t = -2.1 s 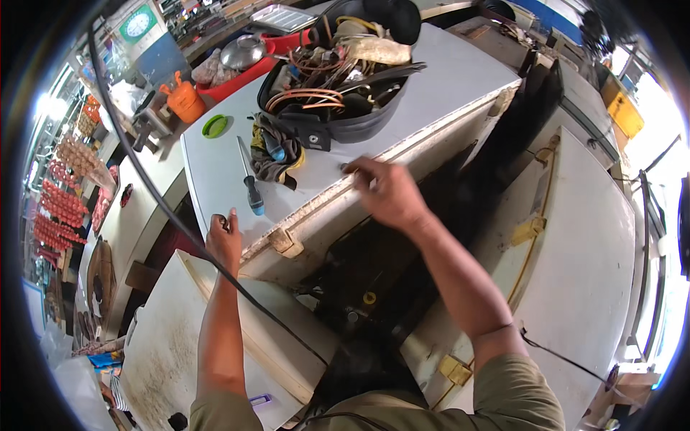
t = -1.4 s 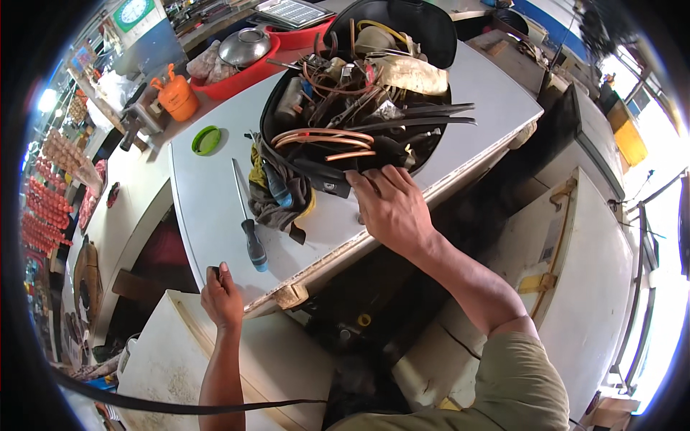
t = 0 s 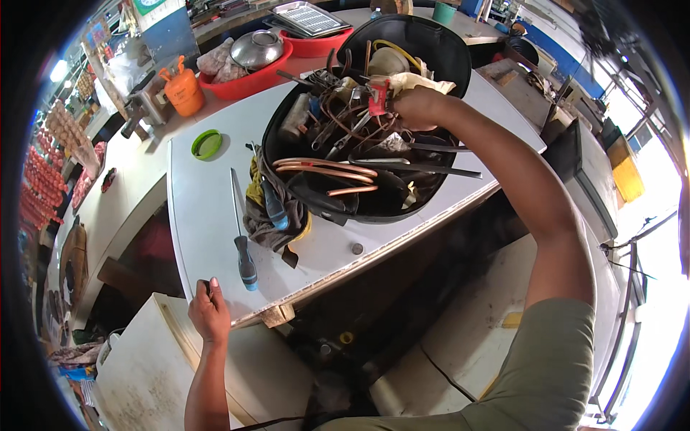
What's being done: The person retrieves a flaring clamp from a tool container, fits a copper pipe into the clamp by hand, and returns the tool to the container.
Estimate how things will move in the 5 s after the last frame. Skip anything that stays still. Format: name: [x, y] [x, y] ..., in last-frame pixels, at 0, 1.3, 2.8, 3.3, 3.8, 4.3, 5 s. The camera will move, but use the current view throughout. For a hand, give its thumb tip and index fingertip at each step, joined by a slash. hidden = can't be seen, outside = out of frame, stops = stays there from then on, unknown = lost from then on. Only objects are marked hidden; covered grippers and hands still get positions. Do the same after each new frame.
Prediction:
left hand: [214, 278]/[211, 293] [216, 276]/[213, 289] outside outside outside outside outside
right hand: [400, 122]/[398, 116] [385, 103]/[395, 92] outside outside outside outside outside

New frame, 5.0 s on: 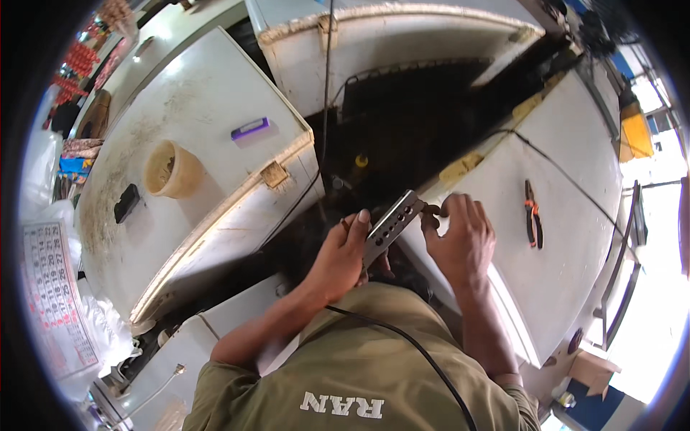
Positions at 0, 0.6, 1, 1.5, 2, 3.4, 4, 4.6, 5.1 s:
steel flaring clamp bar: [389, 227] [400, 274] [383, 269] [411, 232] [377, 242] [345, 215] [355, 213] [347, 213] [348, 227]
short copper pipe: hidden hidden [387, 192] [372, 224] hidden [331, 226] hidden hidden hidden
left hand: [362, 212]/[373, 240] [412, 250]/[387, 249] [411, 195]/[391, 210] [370, 225]/[381, 232] [356, 240]/[374, 238] [299, 228]/[328, 193] [351, 232]/[329, 212] [354, 236]/[336, 231] [355, 248]/[338, 244]
right hand: [431, 215]/[447, 212] [425, 291]/[421, 245] [397, 306]/[401, 287] [405, 267]/[396, 259] [366, 284]/[366, 274] [348, 254]/[339, 248] [383, 196]/[378, 203] [366, 224]/[378, 199] [366, 231]/[375, 210]

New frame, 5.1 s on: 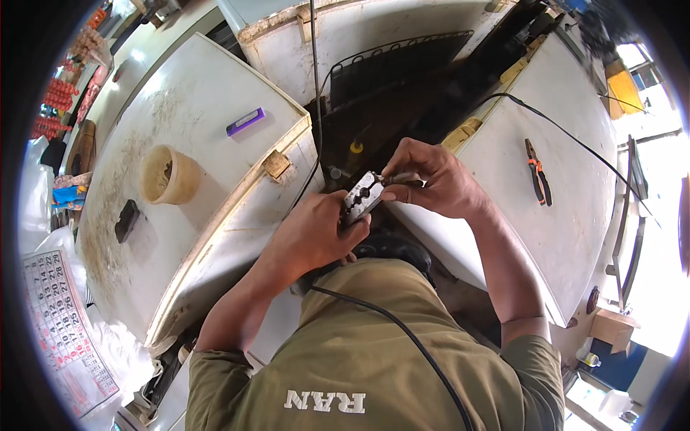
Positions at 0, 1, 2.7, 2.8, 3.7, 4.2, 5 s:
steel flaring clamp bar: [361, 198] [351, 197] [325, 167] [326, 164] [350, 150] [379, 107] [408, 46]
left hand: [371, 219]/[352, 219] [354, 214]/[330, 207] [344, 179]/[323, 178] [348, 177]/[329, 179] [362, 166]/[344, 161] [385, 130]/[368, 110] [405, 61]/[396, 52]
right hand: [380, 198]/[387, 176] [371, 170]/[385, 175] [357, 164]/[350, 156] [358, 166]/[354, 151] [392, 164]/[407, 158] [419, 88]/[414, 110] [432, 25]/[424, 46]

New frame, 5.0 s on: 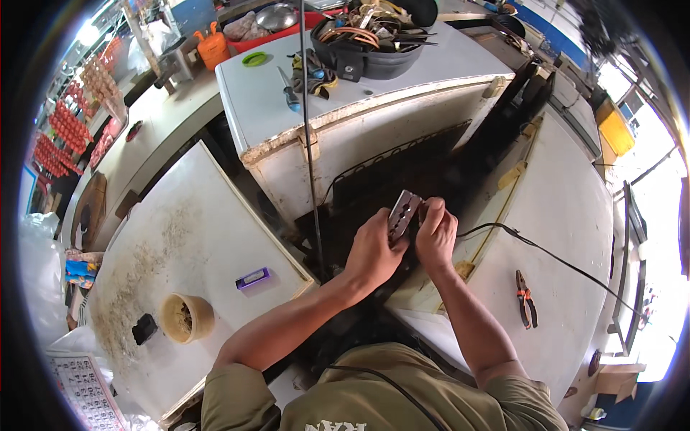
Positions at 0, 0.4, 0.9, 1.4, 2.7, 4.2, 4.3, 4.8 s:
steel flaring clamp bar: [402, 217] [386, 202] [374, 203] [365, 205] [365, 198] [359, 333] [362, 335] [364, 337]
left hand: [399, 234]/[390, 223] [379, 215]/[371, 198] [378, 214]/[359, 205] [366, 214]/[349, 210] [371, 207]/[351, 206] [363, 344]/[363, 341] stops
right hand: [427, 194]/[418, 211] [419, 175]/[410, 210] [375, 6]/[378, 6] [356, 21]/[363, 11] outside [370, 352]/[379, 337] stops

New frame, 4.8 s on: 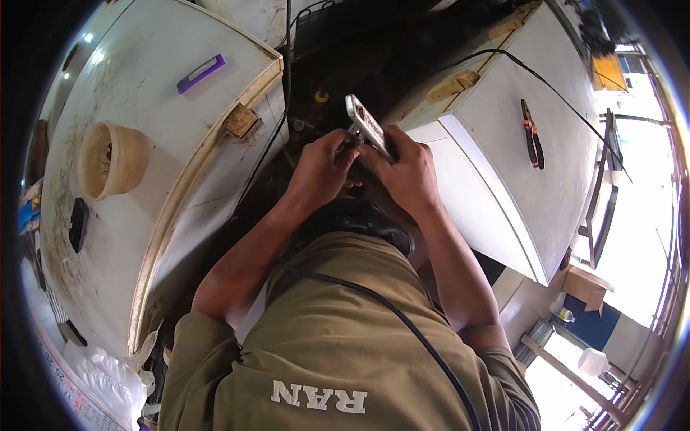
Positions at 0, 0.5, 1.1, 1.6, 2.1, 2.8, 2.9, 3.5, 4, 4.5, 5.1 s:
steel flaring clamp bar: [354, 137] [360, 132] [343, 117] [357, 129] [356, 121] [362, 128] [355, 132] [356, 127] [350, 132] [350, 128] [364, 124]
silver adjustable wrench: [370, 129] [379, 124] [505, 145] [389, 156] [451, 145] [409, 151] [394, 153] [385, 159] [377, 164] [449, 151] [387, 149]
small metal swaging punch: hidden hidden [330, 124] [339, 126] [348, 128] [359, 133] [358, 133] [351, 133] hidden hidden hidden
left hand: [357, 149]/[356, 145] [358, 151]/[360, 146] [349, 123]/[349, 130] [369, 125]/[365, 128] [354, 133]/[356, 128] [360, 139]/[360, 136] [353, 144]/[351, 141] [355, 138]/[357, 136] [348, 150]/[347, 143] [354, 150]/[352, 146] [356, 133]/[356, 126]
right hand: [362, 146]/[374, 134] [362, 144]/[376, 137] [447, 177]/[442, 175] [402, 193]/[415, 197] [430, 191]/[437, 198] [401, 198]/[405, 196] [400, 195]/[405, 199] [427, 220]/[433, 214] [388, 206]/[400, 207] [427, 192]/[429, 200] [407, 198]/[411, 202]

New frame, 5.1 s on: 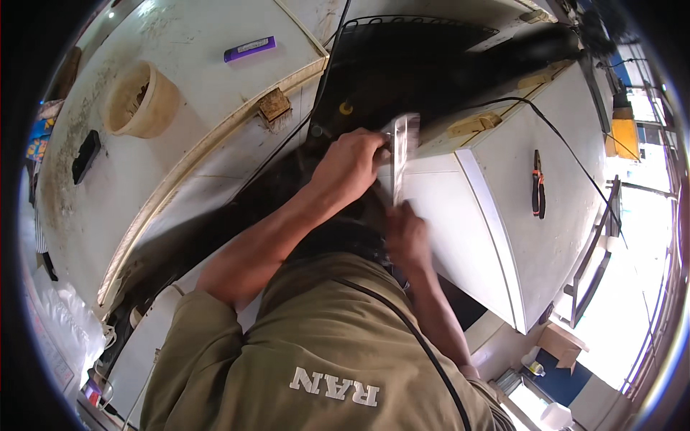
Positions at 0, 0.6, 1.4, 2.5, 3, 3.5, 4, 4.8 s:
steel flaring clamp bar: [386, 141] [372, 135] [382, 129] [364, 111] [379, 124] [306, 137] [331, 151] [342, 166]
silver adjustable wrench: [401, 170] [502, 218] [417, 222] [227, 19] stops
small metal swaging punch: hidden hidden hidden hidden [379, 151] [265, 39] [219, 35] [219, 35]
left hand: [376, 147]/[378, 141] [365, 152]/[365, 142] [374, 149]/[373, 133] [345, 132]/[356, 118] [359, 148]/[361, 128] [310, 149]/[300, 106] [341, 154]/[349, 143] [359, 137]/[356, 155]
right hand: [409, 220]/[412, 225] [471, 235]/[466, 231] [428, 211]/[423, 211] [351, 135]/[369, 134] [367, 142]/[376, 160] [265, 68]/[275, 48] [333, 40]/[349, 22] [374, 152]/[383, 141]

